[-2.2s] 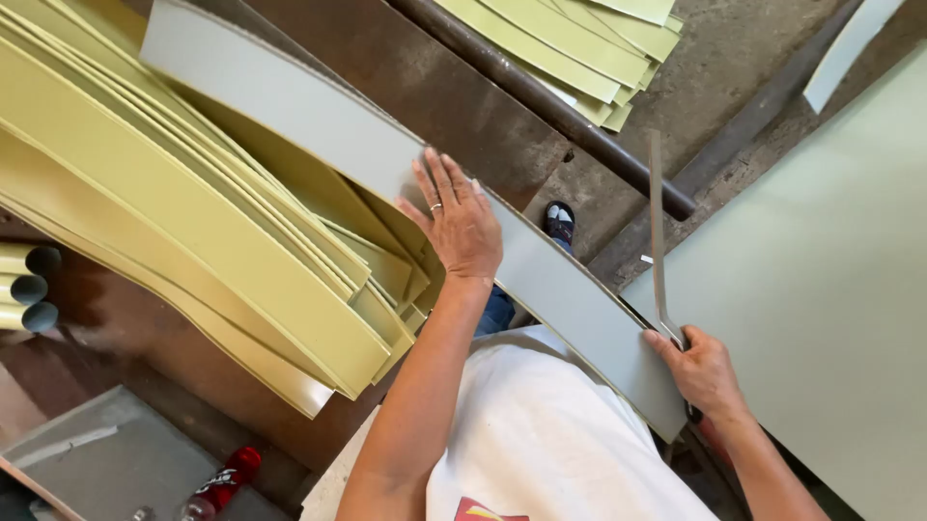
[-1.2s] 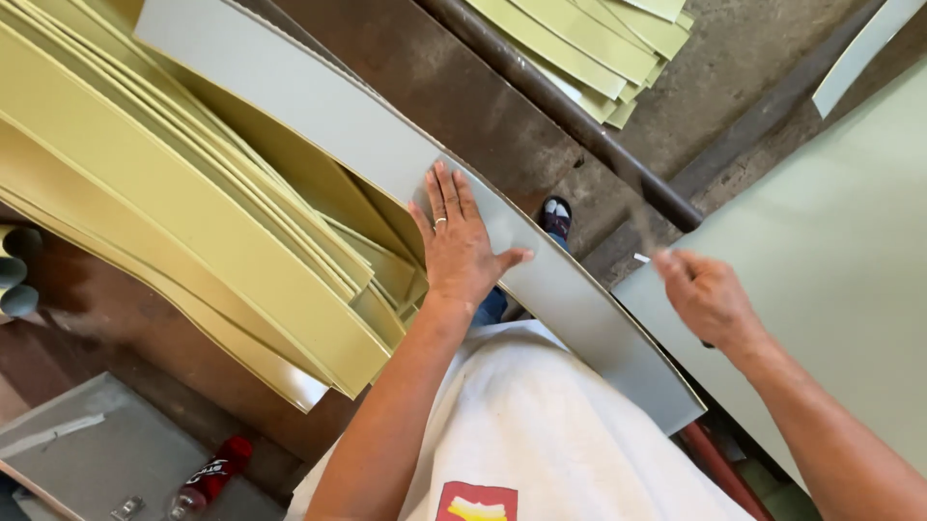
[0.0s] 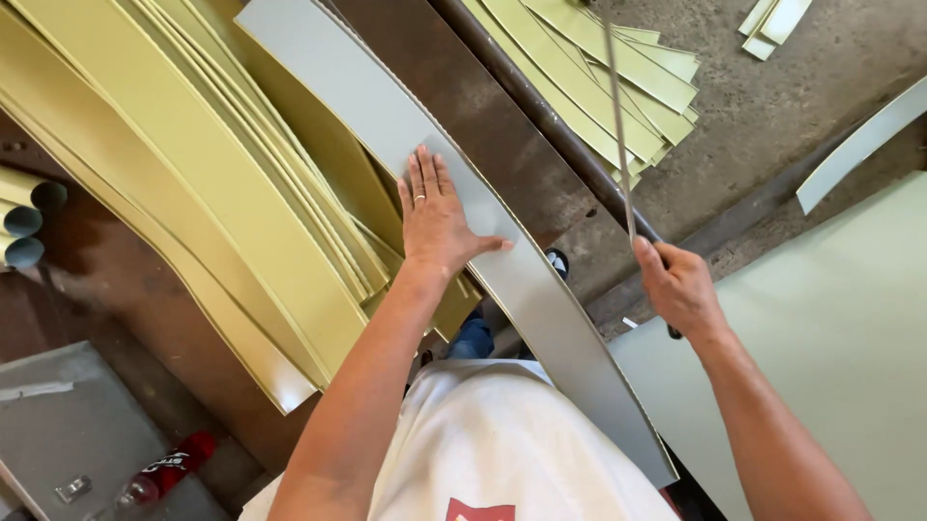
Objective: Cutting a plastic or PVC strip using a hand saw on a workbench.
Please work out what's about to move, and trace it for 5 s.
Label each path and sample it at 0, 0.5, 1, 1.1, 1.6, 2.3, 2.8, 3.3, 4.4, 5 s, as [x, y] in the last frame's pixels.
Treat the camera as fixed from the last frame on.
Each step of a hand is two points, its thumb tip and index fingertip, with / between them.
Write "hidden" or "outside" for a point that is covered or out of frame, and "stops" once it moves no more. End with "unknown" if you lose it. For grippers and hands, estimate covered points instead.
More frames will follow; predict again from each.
flat metal bar tool with black handle: [626, 181] [552, 215] [650, 293] [673, 330] [698, 340] [577, 305] [613, 242] [645, 209] [534, 229] [570, 153]
curved grey and yellow strip: [471, 232] [464, 218] [499, 260] [526, 290] [561, 340] [563, 338] [555, 328] [556, 331] [528, 320] [527, 319]
left hand: [511, 251]/[430, 154] [510, 252]/[429, 159] [545, 304]/[482, 215] [542, 293]/[471, 207] [540, 298]/[476, 198] [546, 294]/[473, 198] [547, 292]/[473, 196] [544, 293]/[472, 199] [497, 261]/[423, 162] [479, 254]/[409, 149]
right hand: [639, 243]/[647, 281] [569, 240]/[583, 255] [624, 359]/[659, 385] [644, 395]/[680, 422] [700, 411]/[706, 430] [617, 345]/[636, 370] [643, 305]/[648, 343] [658, 273]/[656, 315] [592, 261]/[609, 288] [607, 220]/[609, 257]

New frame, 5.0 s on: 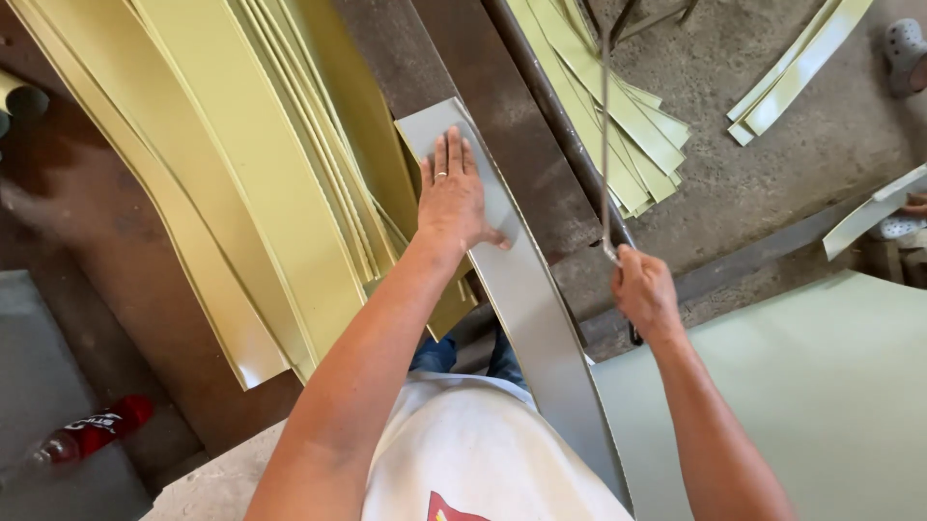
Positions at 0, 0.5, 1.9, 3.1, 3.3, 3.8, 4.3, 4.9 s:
flat metal bar tool with black handle: [605, 181] [589, 208] [580, 232] [585, 128] [591, 210] [566, 248] [602, 225] [578, 286]
curved grey and yellow strip: [539, 326] [538, 314] [549, 335] [521, 191] [457, 127] [439, 121] [433, 112] [438, 121]
left hand: [504, 254]/[460, 140] [508, 253]/[465, 139] [509, 255]/[467, 141] [541, 284]/[544, 285] [485, 215]/[477, 226] [489, 229]/[473, 250] [477, 204]/[461, 230] [478, 204]/[463, 230]
right hand: [626, 248]/[622, 283] [618, 242]/[618, 277] [620, 286]/[615, 305] [590, 226]/[603, 231] [601, 297]/[608, 302] [588, 341]/[597, 351] [599, 338]/[616, 359] [586, 373]/[605, 390]

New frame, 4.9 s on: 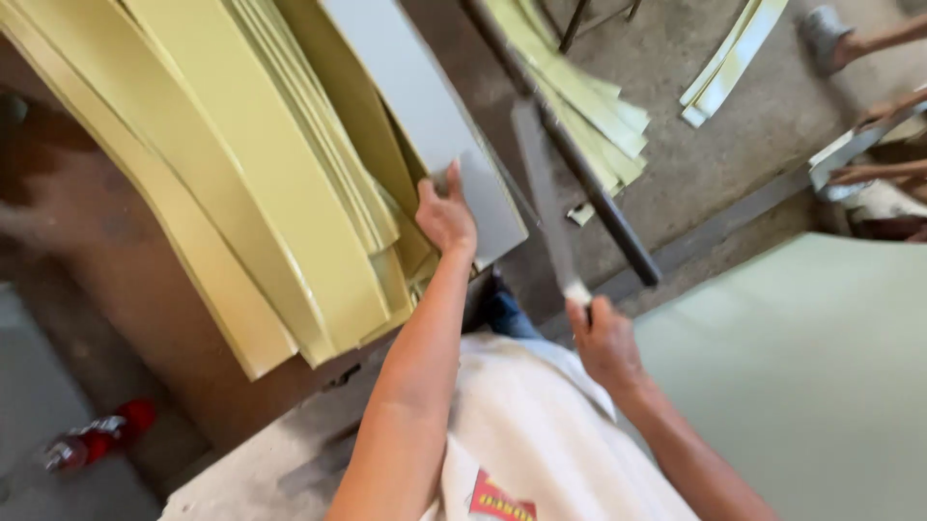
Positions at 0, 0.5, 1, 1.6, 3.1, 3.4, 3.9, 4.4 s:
flat metal bar tool with black handle: [552, 224] [549, 251] [586, 153] [526, 192] [525, 120] [528, 162] [555, 264] [526, 240]
curved grey and yellow strip: [410, 80] [409, 75] [411, 89] [422, 95] [423, 100] [415, 107] [423, 107] [459, 178]
left hand: [453, 158]/[439, 187] [452, 165]/[437, 187] [487, 216]/[433, 156] [486, 219]/[433, 160] [477, 193]/[413, 112] [476, 194]/[413, 113] [472, 192]/[404, 108] [506, 253]/[442, 181]
right hand: [569, 303]/[588, 317] [565, 330]/[586, 341] [570, 275]/[589, 290] [552, 283]/[574, 296] [534, 227]/[553, 240] [545, 261]/[565, 275] [566, 356]/[584, 369] [554, 316]/[572, 320]

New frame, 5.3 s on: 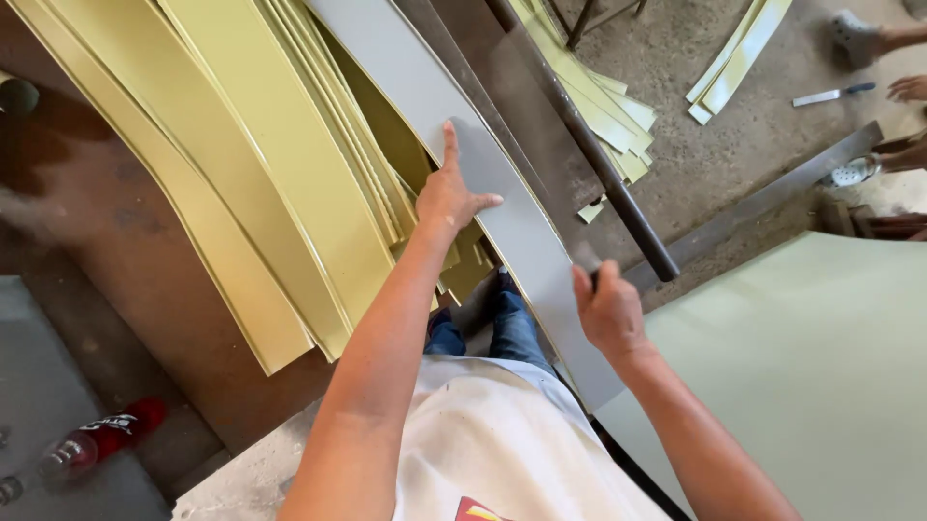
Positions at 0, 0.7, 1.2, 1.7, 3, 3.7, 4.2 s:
flat metal bar tool with black handle: [558, 203] [574, 216] [546, 200] [589, 153] [534, 179] [534, 131] [500, 72]
curved grey and yellow strip: [485, 174] [507, 200] [511, 215] [512, 216] [516, 239] stops
left hand: [499, 205]/[439, 123] [510, 213]/[439, 133] [501, 200]/[438, 114] [503, 200]/[440, 111] [483, 188]/[419, 103] [470, 145]/[400, 62] [470, 153]/[397, 69]
right hand: [577, 269]/[598, 283] [601, 293]/[621, 316] [570, 270]/[598, 288] [585, 266]/[605, 282] [560, 245]/[582, 257] [561, 227]/[587, 244] [527, 157]/[557, 175]

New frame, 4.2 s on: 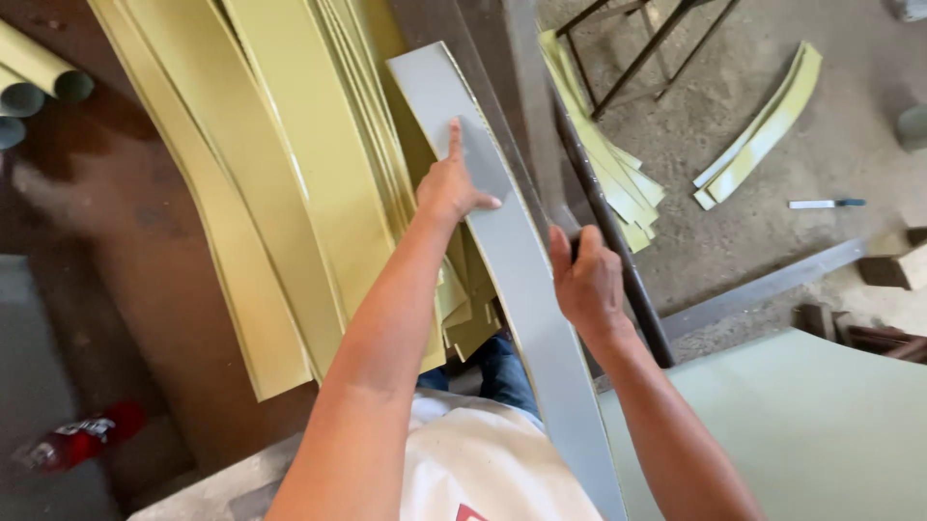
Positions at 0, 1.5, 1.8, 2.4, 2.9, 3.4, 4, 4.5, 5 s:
flat metal bar tool with black handle: [542, 145] [526, 111] [535, 151] [571, 298] [695, 332] [700, 319] [693, 174] [659, 200] [497, 211]
curved grey and yellow strip: [529, 297] [543, 280] [545, 283] [526, 307] [531, 312] [548, 237] [608, 119] [586, 155] [586, 155]
left hand: [495, 208]/[442, 118] [489, 187]/[438, 81] [488, 187]/[441, 80] [486, 194]/[444, 79] [555, 214]/[476, 178] [619, 226]/[632, 249] [701, 259]/[686, 265] [418, 313]/[390, 316] [316, 266]/[246, 280]
right hand: [553, 229]/[578, 249] [549, 189]/[570, 216] [561, 224]/[584, 249] [596, 371]/[618, 392] [636, 418]/[652, 441] [715, 425]/[703, 389] [684, 237]/[694, 241] [665, 279]/[675, 291] [541, 294]/[552, 281]

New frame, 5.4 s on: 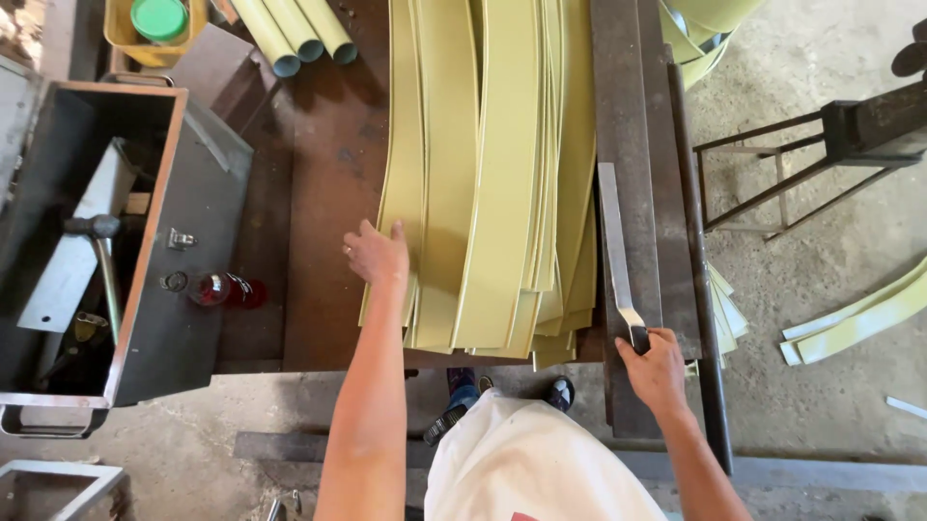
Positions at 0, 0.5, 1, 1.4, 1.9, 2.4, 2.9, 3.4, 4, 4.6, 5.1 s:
flat metal bar tool with black handle: [617, 260] [590, 281] [579, 294] [614, 308] [645, 355] [650, 350] [644, 357] [673, 379] [642, 426] [627, 410] [788, 422]
curved grey and yellow strip: [507, 137] [507, 137] [499, 135] [582, 188] [597, 191] [600, 177] [616, 176] [613, 174] [613, 182] [612, 187] [615, 193]
left hand: [400, 225]/[366, 230] [504, 272]/[446, 229] [504, 242]/[466, 266] [599, 290]/[620, 293] [585, 280]/[593, 290] [622, 275]/[585, 237] [647, 287]/[621, 236] [635, 271]/[632, 240] [634, 271]/[634, 239] [635, 270]/[634, 239] [635, 277]/[643, 246]
right hand: [621, 341]/[635, 338] [591, 358]/[609, 356] [577, 370]/[591, 370] [605, 399]/[616, 405] [640, 432]/[655, 445] [644, 421]/[661, 419] [647, 428]/[658, 434] [688, 444]/[681, 472] [674, 503]/outside [643, 476]/[650, 507] [781, 471]/[746, 469]

